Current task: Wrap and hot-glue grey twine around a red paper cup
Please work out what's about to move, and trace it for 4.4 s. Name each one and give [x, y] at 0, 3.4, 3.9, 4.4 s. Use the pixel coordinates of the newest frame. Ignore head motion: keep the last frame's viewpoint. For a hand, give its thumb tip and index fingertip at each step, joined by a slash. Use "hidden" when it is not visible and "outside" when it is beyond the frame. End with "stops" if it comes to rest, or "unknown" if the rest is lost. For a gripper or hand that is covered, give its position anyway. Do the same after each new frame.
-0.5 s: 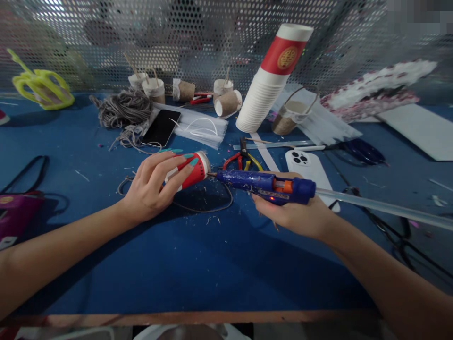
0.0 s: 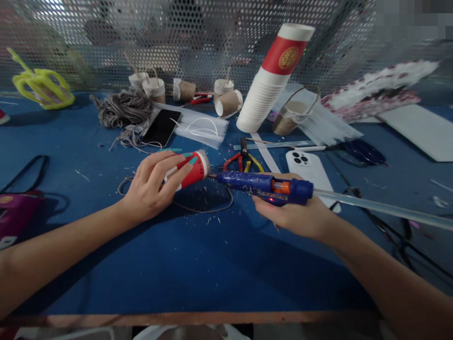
blue hot glue gun: [268, 186] [277, 183] [270, 162] [267, 170]
left hand: [179, 175]/[193, 166] [181, 179]/[195, 178] [174, 174]/[190, 159] [172, 174]/[189, 159]
right hand: [252, 200]/[267, 201] [258, 195]/[277, 204] [253, 173]/[274, 170] [283, 179]/[277, 157]

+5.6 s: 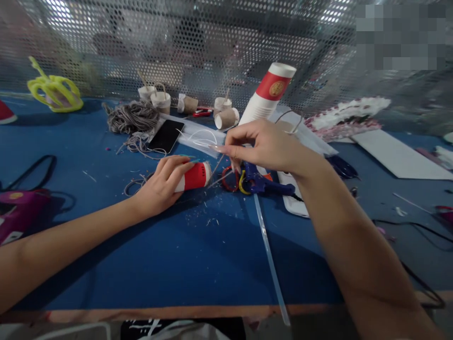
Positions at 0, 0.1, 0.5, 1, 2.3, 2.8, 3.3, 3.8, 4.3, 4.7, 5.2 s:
red and white paper cup: [193, 177] [194, 177] [195, 177] [197, 180] [197, 184] [197, 185] stops
strand of grey twine: [218, 179] [219, 191] [227, 196] stops
left hand: [184, 184]/[196, 163] [188, 186]/[196, 163] [191, 190]/[197, 162] [191, 192]/[198, 167] [191, 195]/[200, 172] [191, 195]/[201, 174] [191, 195]/[202, 175] [191, 195]/[203, 179] [189, 195]/[203, 181] [189, 197]/[202, 184] [188, 197]/[198, 186]
right hand: [215, 152]/[234, 161] [216, 149]/[235, 158] [216, 151]/[226, 161] [215, 149]/[221, 160] [209, 157]/[216, 165] [208, 156]/[218, 165] [208, 160]/[217, 166] [206, 161]/[218, 167] stops

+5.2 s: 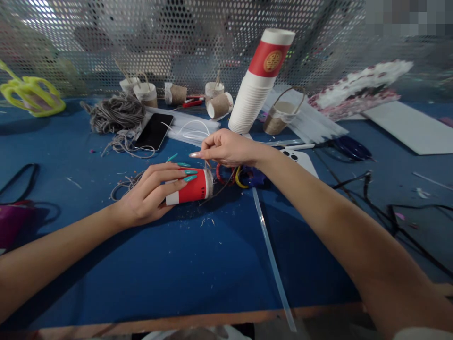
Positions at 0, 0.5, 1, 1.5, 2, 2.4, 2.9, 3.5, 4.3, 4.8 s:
red and white paper cup: [188, 186] [188, 189] [188, 191] [188, 192] [189, 180] [187, 176] [184, 173] [185, 176] [183, 176] [174, 166]
blue hot glue gun: [255, 178] [255, 178] [255, 178] [255, 178] [255, 178] [255, 178] [255, 178] [255, 178] [257, 167] [259, 160]
left hand: [179, 196]/[186, 184] [177, 199]/[183, 188] [177, 204]/[182, 192] [178, 205]/[184, 192] [176, 188]/[187, 167] [183, 195]/[187, 161] [175, 188]/[185, 160] [181, 189]/[186, 162] [177, 188]/[176, 165] [174, 180]/[161, 148]
right hand: [193, 157]/[209, 161] [191, 161]/[209, 162] [190, 164]/[208, 164] [192, 160]/[213, 159] [192, 139]/[205, 146] [198, 138]/[205, 135] [209, 171]/[222, 164] [239, 190]/[221, 186] [267, 180]/[259, 161] [266, 171]/[266, 167]

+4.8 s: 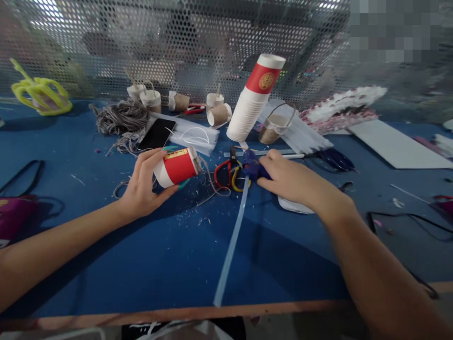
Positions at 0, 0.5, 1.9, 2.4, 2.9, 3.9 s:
red and white paper cup: [177, 167] [181, 171] stops
blue hot glue gun: [253, 166] [277, 145] [264, 161] [253, 173] stops
strand of grey twine: [215, 191] [237, 191] [224, 199] stops
left hand: [176, 180]/[167, 150] [179, 184]/[173, 154] [176, 183]/[180, 162] [173, 181]/[184, 175] stops
right hand: [259, 176]/[260, 173] [265, 157]/[266, 167] [243, 171]/[253, 188] [233, 185]/[236, 188] [233, 184]/[238, 193] [235, 188]/[240, 195]

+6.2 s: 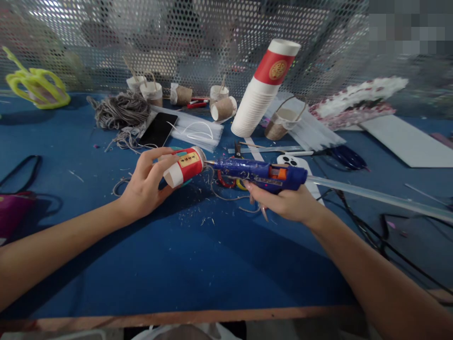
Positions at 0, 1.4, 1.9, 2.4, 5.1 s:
blue hot glue gun: [263, 173] [265, 169] [263, 172] [264, 172] [272, 161]
left hand: [180, 179]/[179, 156] [177, 186]/[188, 187] [177, 187]/[190, 190] [178, 188]/[189, 190] [171, 171]/[175, 154]
right hand: [245, 183]/[255, 196] [244, 184]/[264, 204] [245, 185]/[258, 204] [246, 186]/[258, 204] [252, 172]/[261, 174]

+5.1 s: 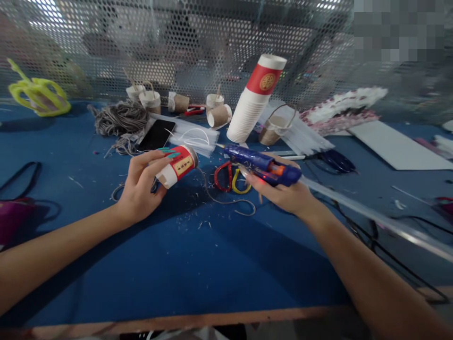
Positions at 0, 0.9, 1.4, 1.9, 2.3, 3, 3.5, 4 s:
red and white paper cup: [176, 166] [175, 168] [176, 161] [173, 161] [178, 165] [181, 170] [181, 172] [182, 175]
blue hot glue gun: [263, 165] [244, 181] stops
strand of grey twine: [226, 202] [226, 202] [207, 164] [204, 164] [203, 163] [204, 165] stops
left hand: [168, 176]/[173, 160] [169, 178]/[163, 159] [168, 176]/[167, 153] [170, 173]/[163, 144] [174, 181]/[166, 151] [177, 187]/[171, 157] stops
right hand: [245, 176]/[254, 177] [220, 165]/[213, 170] [200, 159]/[229, 171] [203, 157]/[228, 168] [194, 158]/[216, 172] [188, 154]/[208, 167] [188, 147]/[207, 164] [191, 148]/[203, 162]

